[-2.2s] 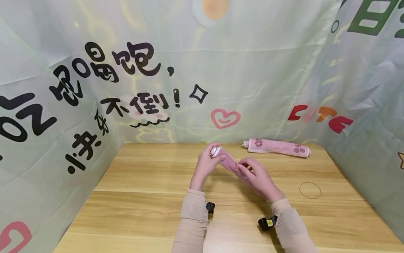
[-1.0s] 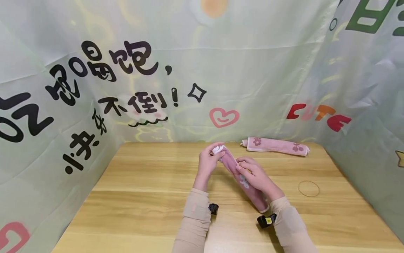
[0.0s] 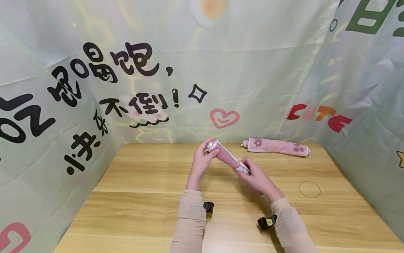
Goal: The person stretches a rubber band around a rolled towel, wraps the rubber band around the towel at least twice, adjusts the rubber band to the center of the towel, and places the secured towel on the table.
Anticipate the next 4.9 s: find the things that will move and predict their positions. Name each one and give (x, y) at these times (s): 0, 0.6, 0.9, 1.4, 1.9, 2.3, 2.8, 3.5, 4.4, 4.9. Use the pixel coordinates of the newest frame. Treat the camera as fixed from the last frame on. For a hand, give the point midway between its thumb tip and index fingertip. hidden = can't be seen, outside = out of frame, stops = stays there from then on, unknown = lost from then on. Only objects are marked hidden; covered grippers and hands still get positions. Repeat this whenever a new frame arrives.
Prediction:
right hand: (242, 169) (245, 168) (242, 169) (239, 170) (243, 173) (241, 167) (242, 168) (243, 168) (241, 178) (236, 175)

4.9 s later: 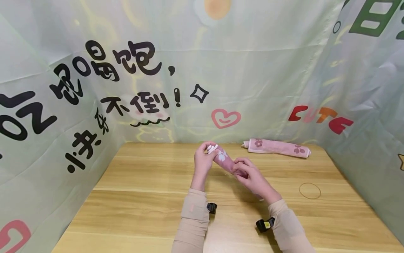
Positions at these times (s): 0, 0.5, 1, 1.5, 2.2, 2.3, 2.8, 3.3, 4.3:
dark pink rolled towel: (235, 171) (235, 171) (237, 172) (238, 171) (237, 169) (237, 169) (233, 165) (232, 164) (215, 159)
thin brown rubber band: (234, 171) (234, 172) (236, 172) (239, 171) (237, 170) (237, 169) (233, 165) (232, 164) (215, 159)
left hand: (221, 148) (220, 148) (222, 147) (223, 147) (220, 145) (219, 145) (214, 146) (215, 155) (201, 154)
right hand: (237, 175) (239, 174) (239, 171) (239, 170) (238, 171) (239, 172) (245, 172) (246, 169) (231, 161)

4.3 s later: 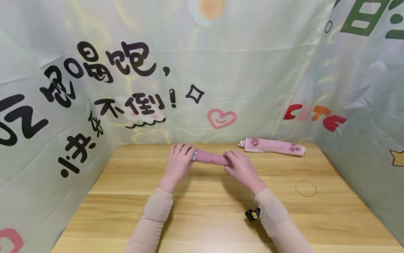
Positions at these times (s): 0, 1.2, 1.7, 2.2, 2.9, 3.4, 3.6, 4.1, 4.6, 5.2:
dark pink rolled towel: (211, 159) (195, 150) (191, 151) (190, 154) stops
thin brown rubber band: (211, 159) (195, 150) (191, 151) (190, 154) stops
left hand: (197, 155) (183, 150) (180, 151) (179, 154) (181, 155) (184, 149) (184, 148) (187, 148) (195, 151) (209, 153)
right hand: (228, 161) (208, 151) (204, 151) (204, 153) (201, 153) (200, 151) (202, 151) (211, 156) (228, 160) (249, 168)

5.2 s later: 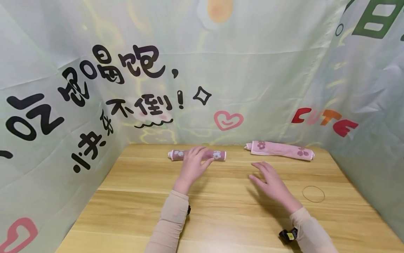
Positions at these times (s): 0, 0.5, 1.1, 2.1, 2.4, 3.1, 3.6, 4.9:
light pink rolled towel: (280, 150) (280, 150) (280, 150) (280, 150) (280, 150) (280, 150) (280, 150) (280, 158)
left hand: (215, 155) (229, 163) (250, 168) (280, 158) (284, 153) (286, 148) (287, 153) (291, 157)
right hand: (255, 170) (281, 168) (305, 170) (324, 183) (324, 186) (324, 192) (324, 193) (326, 189)

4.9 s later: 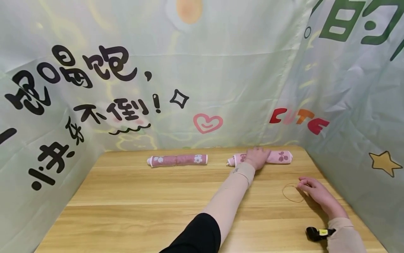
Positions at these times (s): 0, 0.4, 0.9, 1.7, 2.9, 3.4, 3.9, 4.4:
light pink rolled towel: (260, 158) (259, 157) (258, 157) (250, 161) (234, 163) stops
thin brown rubber band: (294, 193) (294, 191) (294, 188) (300, 177) (291, 170) (282, 167) (267, 163) (264, 162)
left hand: (271, 156) (270, 154) (269, 155) (258, 160) (239, 160) (237, 160) (238, 162) (245, 161)
right hand: (303, 186) (305, 183) (304, 178) (308, 172) (300, 166) (286, 157) (271, 152) (271, 154)

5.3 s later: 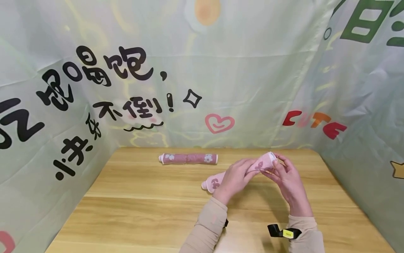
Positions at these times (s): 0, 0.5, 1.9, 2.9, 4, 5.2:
light pink rolled towel: (240, 173) (237, 176) (237, 174) (228, 169) (225, 168) (221, 170)
thin brown rubber band: (268, 167) (265, 168) (257, 171) (245, 171) (250, 161) (247, 165)
left hand: (263, 166) (260, 175) (257, 171) (247, 157) (243, 156) (243, 161)
right hand: (276, 159) (266, 164) (261, 170) (253, 187) (271, 164) (261, 162)

